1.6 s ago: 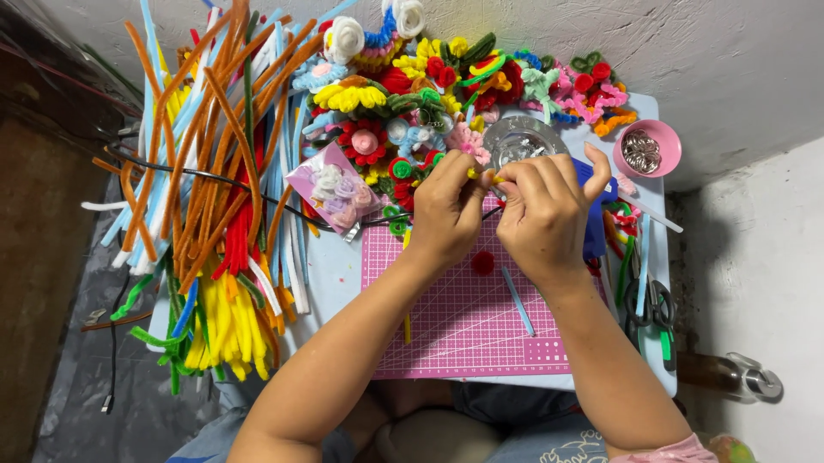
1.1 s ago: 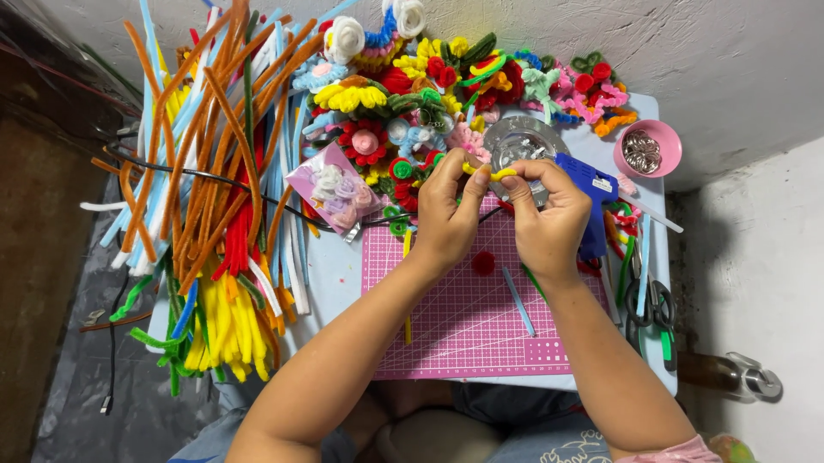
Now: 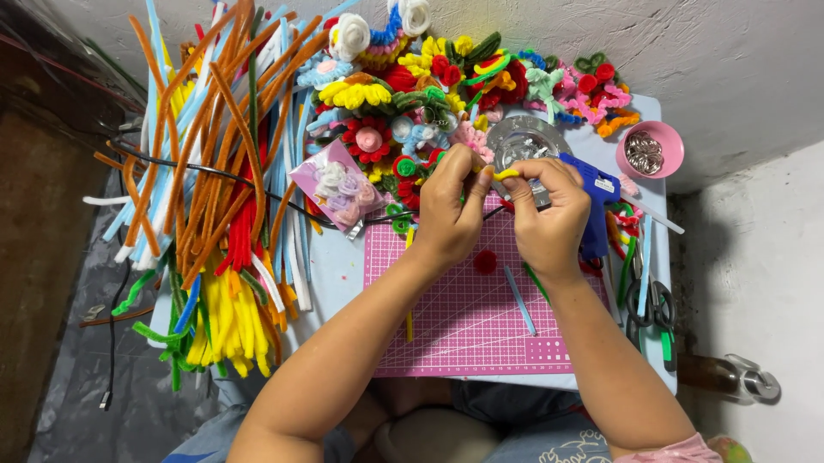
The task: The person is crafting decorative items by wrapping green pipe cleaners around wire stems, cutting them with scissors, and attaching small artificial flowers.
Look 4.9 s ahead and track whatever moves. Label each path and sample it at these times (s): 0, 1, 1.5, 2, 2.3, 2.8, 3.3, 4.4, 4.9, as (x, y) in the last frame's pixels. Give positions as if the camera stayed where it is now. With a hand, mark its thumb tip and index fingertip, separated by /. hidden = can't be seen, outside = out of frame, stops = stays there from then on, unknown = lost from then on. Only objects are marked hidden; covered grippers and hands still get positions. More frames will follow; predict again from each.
left hand: (486, 167)/(484, 183) (497, 173)/(487, 188) (492, 165)/(488, 179) (498, 170)/(497, 180) (508, 175)/(507, 180) (505, 172)/(504, 170) (502, 170)/(500, 157) (496, 165)/(499, 162) (501, 170)/(502, 172)
right hand: (505, 169)/(506, 178) (502, 169)/(502, 181) (506, 176)/(506, 181) (507, 179)/(509, 185) (510, 176)/(513, 185) (519, 165)/(523, 153) (516, 166)/(517, 172) (509, 174)/(511, 173) (506, 171)/(510, 165)

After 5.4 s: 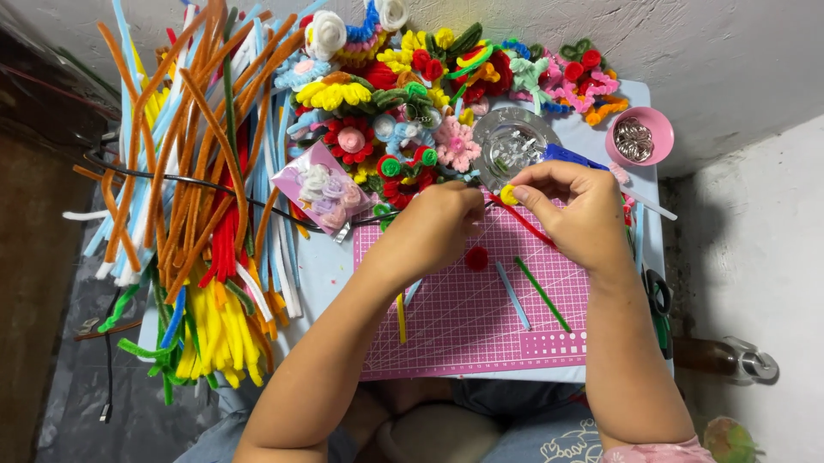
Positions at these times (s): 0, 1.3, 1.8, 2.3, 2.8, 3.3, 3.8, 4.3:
yellow pipe cleaner coil: (509, 195) (496, 177) (491, 173) (492, 173) (491, 178) (495, 170) (490, 164) (492, 171)
red pipe cleaner coil: (476, 258) (490, 172) (487, 170) (488, 166) (485, 170) (488, 167) (484, 159) (487, 167)
left hand: (477, 231)/(480, 218) (496, 184)/(494, 158) (490, 181)/(490, 154) (485, 174)/(487, 152) (481, 172)/(480, 149) (472, 153)/(482, 141) (485, 164)/(484, 153) (485, 170)/(485, 145)
right hand: (512, 188)/(514, 180) (501, 166)/(502, 163) (498, 170)/(506, 147) (497, 170)/(505, 152) (506, 165)/(512, 144) (497, 172)/(508, 144) (498, 166)/(514, 150) (493, 175)/(508, 146)

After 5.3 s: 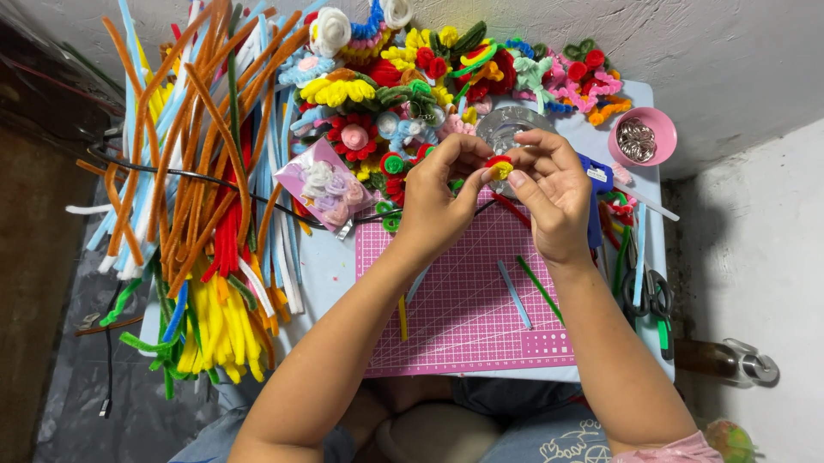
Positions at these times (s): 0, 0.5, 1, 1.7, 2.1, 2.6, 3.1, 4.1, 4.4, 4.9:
yellow pipe cleaner coil: (503, 170) (503, 165) (500, 183) (475, 255) (464, 253) (463, 245) (465, 250) (462, 201) stops
red pipe cleaner coil: (497, 163) (499, 158) (496, 177) (472, 249) (463, 248) (459, 242) (459, 227) (458, 194) stops
left hand: (490, 169)/(490, 151) (495, 168)/(492, 155) (484, 167)/(482, 148) (430, 130)/(441, 118) (436, 130)/(446, 121) (444, 133)/(453, 126) (458, 225)/(465, 217) (452, 205)/(454, 187) (456, 204)/(453, 185) (450, 201)/(444, 180)
right hand: (510, 171)/(520, 138) (511, 165)/(528, 140) (504, 183)/(509, 150) (475, 256)/(458, 227) (460, 256)/(457, 248) (460, 247)/(458, 239) (463, 246)/(467, 235) (460, 203)/(464, 178) stops

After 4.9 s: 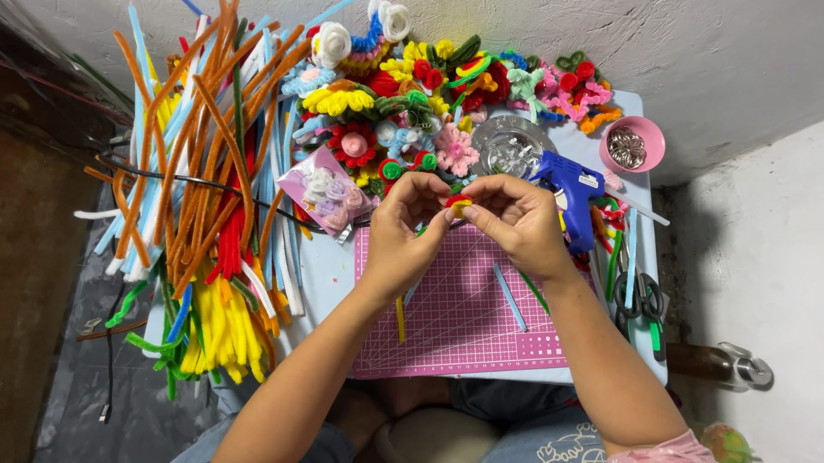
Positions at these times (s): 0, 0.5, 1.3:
yellow pipe cleaner coil: (461, 206) (466, 245) (473, 248)
red pipe cleaner coil: (457, 201) (462, 240) hidden
left hand: (453, 210)/(447, 189) (447, 225)/(461, 196) (470, 248)/(473, 245)
right hand: (460, 209)/(462, 190) (471, 237)/(463, 232) (524, 226)/(515, 228)

